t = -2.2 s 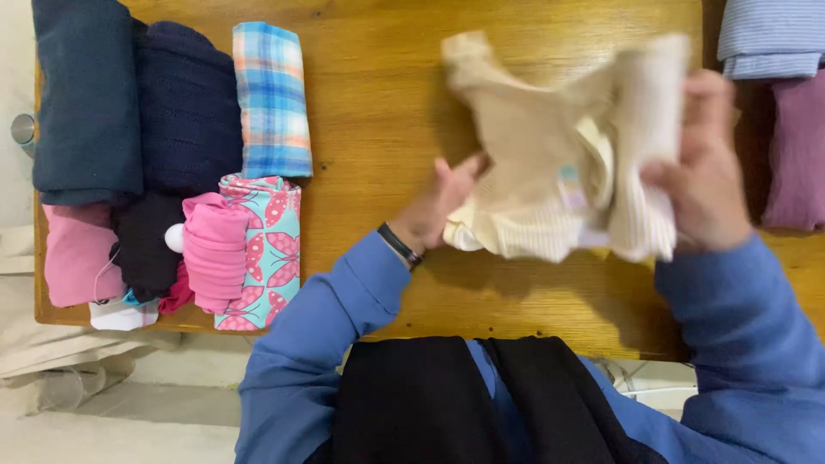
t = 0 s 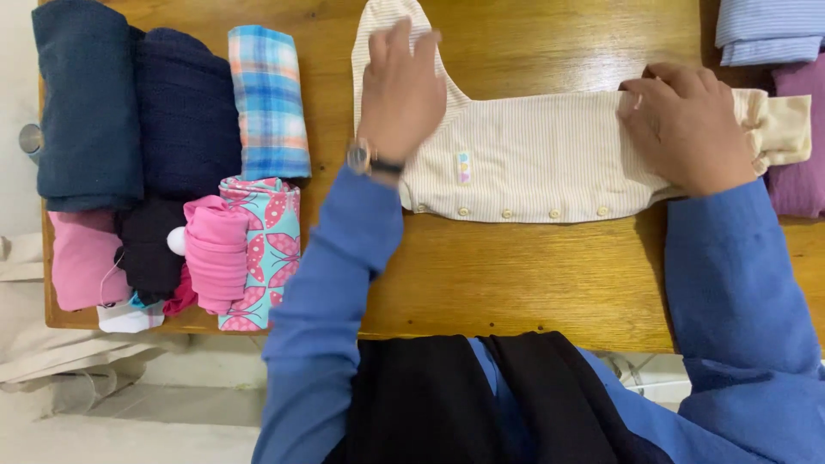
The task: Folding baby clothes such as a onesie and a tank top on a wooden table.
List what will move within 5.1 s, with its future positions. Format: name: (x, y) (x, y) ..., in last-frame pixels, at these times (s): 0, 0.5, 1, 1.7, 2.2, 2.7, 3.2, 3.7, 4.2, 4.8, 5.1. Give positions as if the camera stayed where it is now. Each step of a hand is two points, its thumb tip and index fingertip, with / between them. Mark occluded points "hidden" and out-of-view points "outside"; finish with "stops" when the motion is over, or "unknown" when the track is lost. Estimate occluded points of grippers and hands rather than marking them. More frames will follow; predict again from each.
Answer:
cream striped baby onesie: (541, 157) (543, 158) (543, 154) (544, 104) (545, 57) (520, 125) (521, 151) stops
left hand: (432, 72)/(430, 27) outside outside unknown
right hand: (631, 113)/(637, 91) (636, 115)/(649, 112) (671, 115)/(692, 114) unknown

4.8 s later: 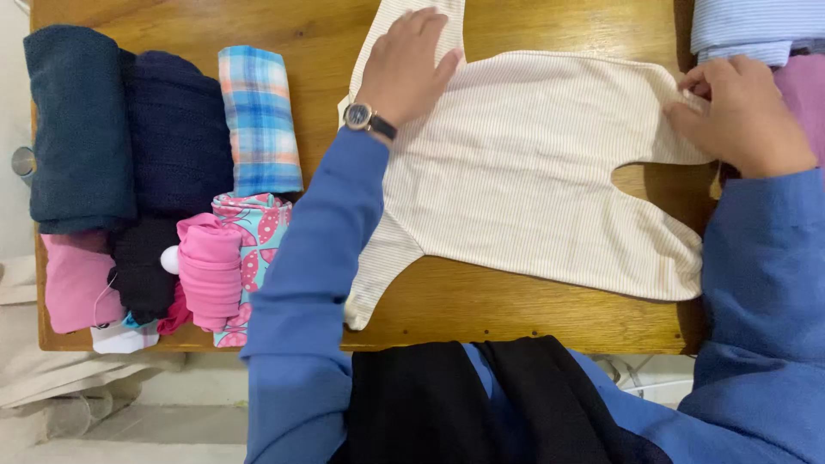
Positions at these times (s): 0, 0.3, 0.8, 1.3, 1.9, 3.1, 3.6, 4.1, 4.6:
cream striped baby onesie: (513, 161) (507, 159) (490, 148) (492, 150) (492, 150) (484, 154) (485, 159) (485, 239) (488, 194)
left hand: (454, 63)/(444, 37) (428, 49)/(400, 1) (398, 42)/outside (442, 104)/(423, 53) (426, 198)/(410, 146) (355, 366)/(342, 314) (305, 332)/(311, 315) (267, 381)/(273, 363) (261, 56)/(251, 43)
right hand: (671, 114)/(697, 99) (631, 131)/(670, 82) (566, 153)/(600, 86) (566, 152)/(603, 85) (565, 151)/(599, 87) (619, 300)/(615, 267) (654, 277)/(647, 263) (686, 307)/(669, 290) (681, 148)/(680, 143)

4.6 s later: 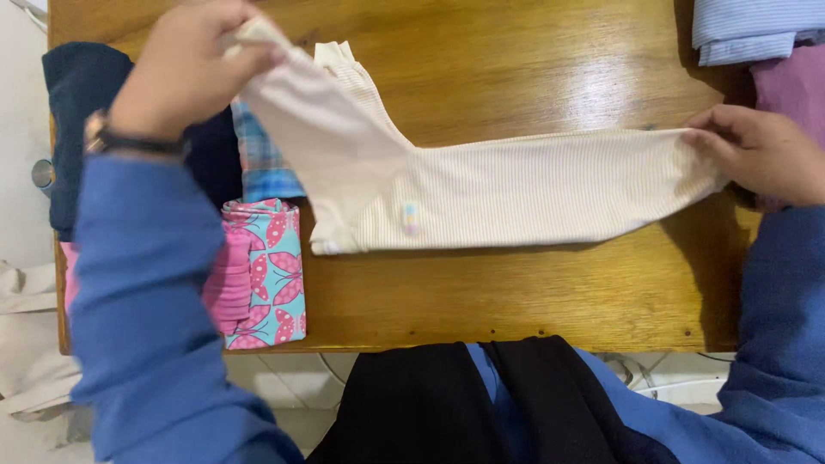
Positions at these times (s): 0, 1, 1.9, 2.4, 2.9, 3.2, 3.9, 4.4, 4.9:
cream striped baby onesie: (496, 193) (499, 187) (482, 120) (498, 250) (509, 47) (514, 118) (524, 166) (526, 166) (532, 175)
left hand: (277, 62)/(267, 50) (352, 62)/(347, 47) (109, 75)/(109, 36) (209, 149)/(218, 111) (291, 133)/(278, 115) (352, 242)/(371, 217) (356, 294)/(370, 261) (342, 229)/(349, 202) (395, 82)/(409, 63)
right hand: (690, 146)/(689, 141) (698, 156)/(706, 133) unknown

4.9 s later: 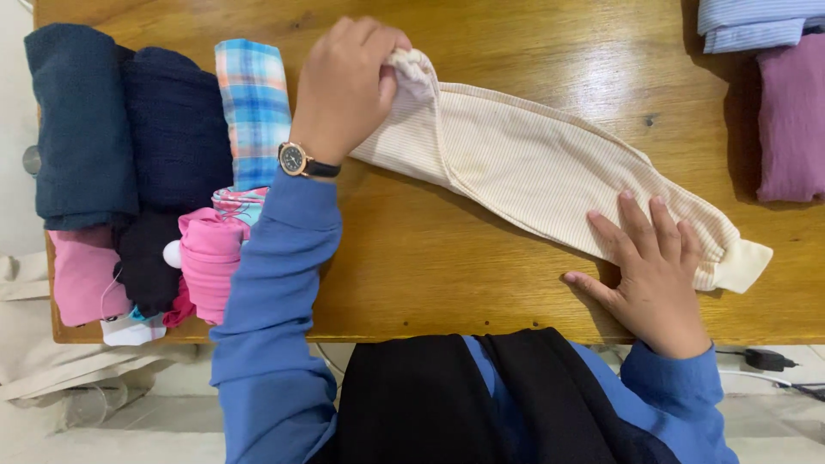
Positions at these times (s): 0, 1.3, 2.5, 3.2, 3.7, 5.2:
cream striped baby onesie: (531, 165) (526, 161) (532, 184) (522, 178) (535, 162) (539, 162)
left hand: (386, 66)/(401, 45) (372, 168)/(373, 133) (353, 149)/(354, 138) (367, 149)/(338, 134) (351, 142)/(336, 141) (370, 139)/(366, 111)
right hand: (568, 279)/(594, 215) (578, 257)/(583, 205) (435, 171)/(419, 154) (411, 100)/(414, 81) (403, 141)/(399, 133) (383, 209)/(394, 147)

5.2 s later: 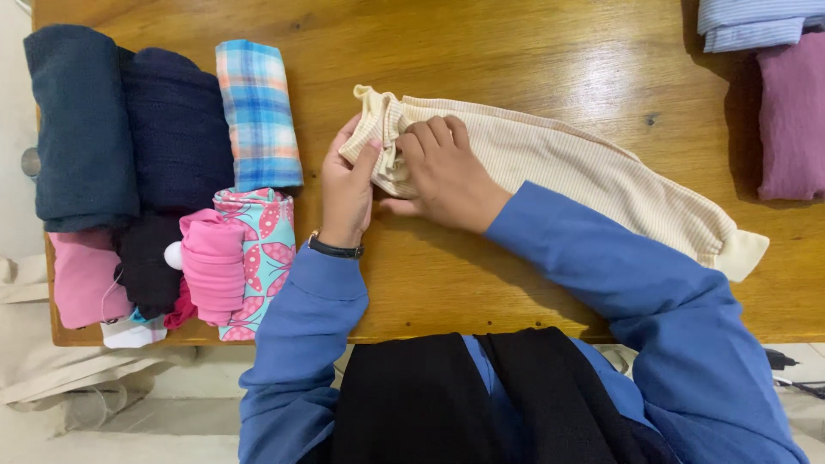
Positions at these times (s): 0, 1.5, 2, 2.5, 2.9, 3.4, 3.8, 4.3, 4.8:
cream striped baby onesie: (541, 165) (505, 165) (452, 127) (451, 121) (453, 121) (457, 122) (458, 132) stops
left hand: (375, 141)/(370, 113) (363, 234)/(321, 200) (425, 303)/(410, 281) (439, 301)/(447, 236) (429, 302)/(438, 248) (425, 253)/(441, 234) (428, 228)/(435, 218) (424, 200)/(409, 167) (457, 235)/(470, 199)
right hand: (387, 211)/(400, 149) (546, 194)/(594, 132) (457, 59)/(466, 12) (478, 262)/(453, 220) (487, 310)/(448, 247) (498, 310)/(455, 229) (494, 241)/(476, 215) (487, 172)/(499, 162) (493, 202)/(502, 176)

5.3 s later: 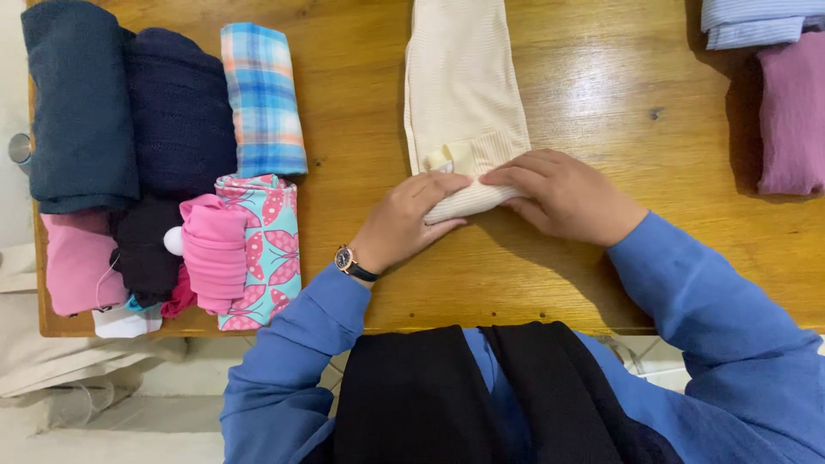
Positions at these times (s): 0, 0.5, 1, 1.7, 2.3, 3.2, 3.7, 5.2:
cream striped baby onesie: (467, 119) (479, 131) (479, 135) (479, 137) (479, 155) (470, 160) (484, 198) (490, 168)
left hand: (464, 225)/(467, 181) (471, 223)/(467, 197) (468, 205)/(453, 174) (464, 213)/(467, 163) (459, 192)/(447, 170) (457, 216)/(449, 177) (464, 244)/(464, 197) (472, 236)/(461, 220)
right hand: (509, 204)/(486, 176) (515, 206)/(511, 183) (506, 182)/(512, 169) (511, 210)/(495, 170) (501, 212)/(505, 174) (490, 216)/(480, 173) (501, 239)/(494, 197) (506, 212)/(504, 157)

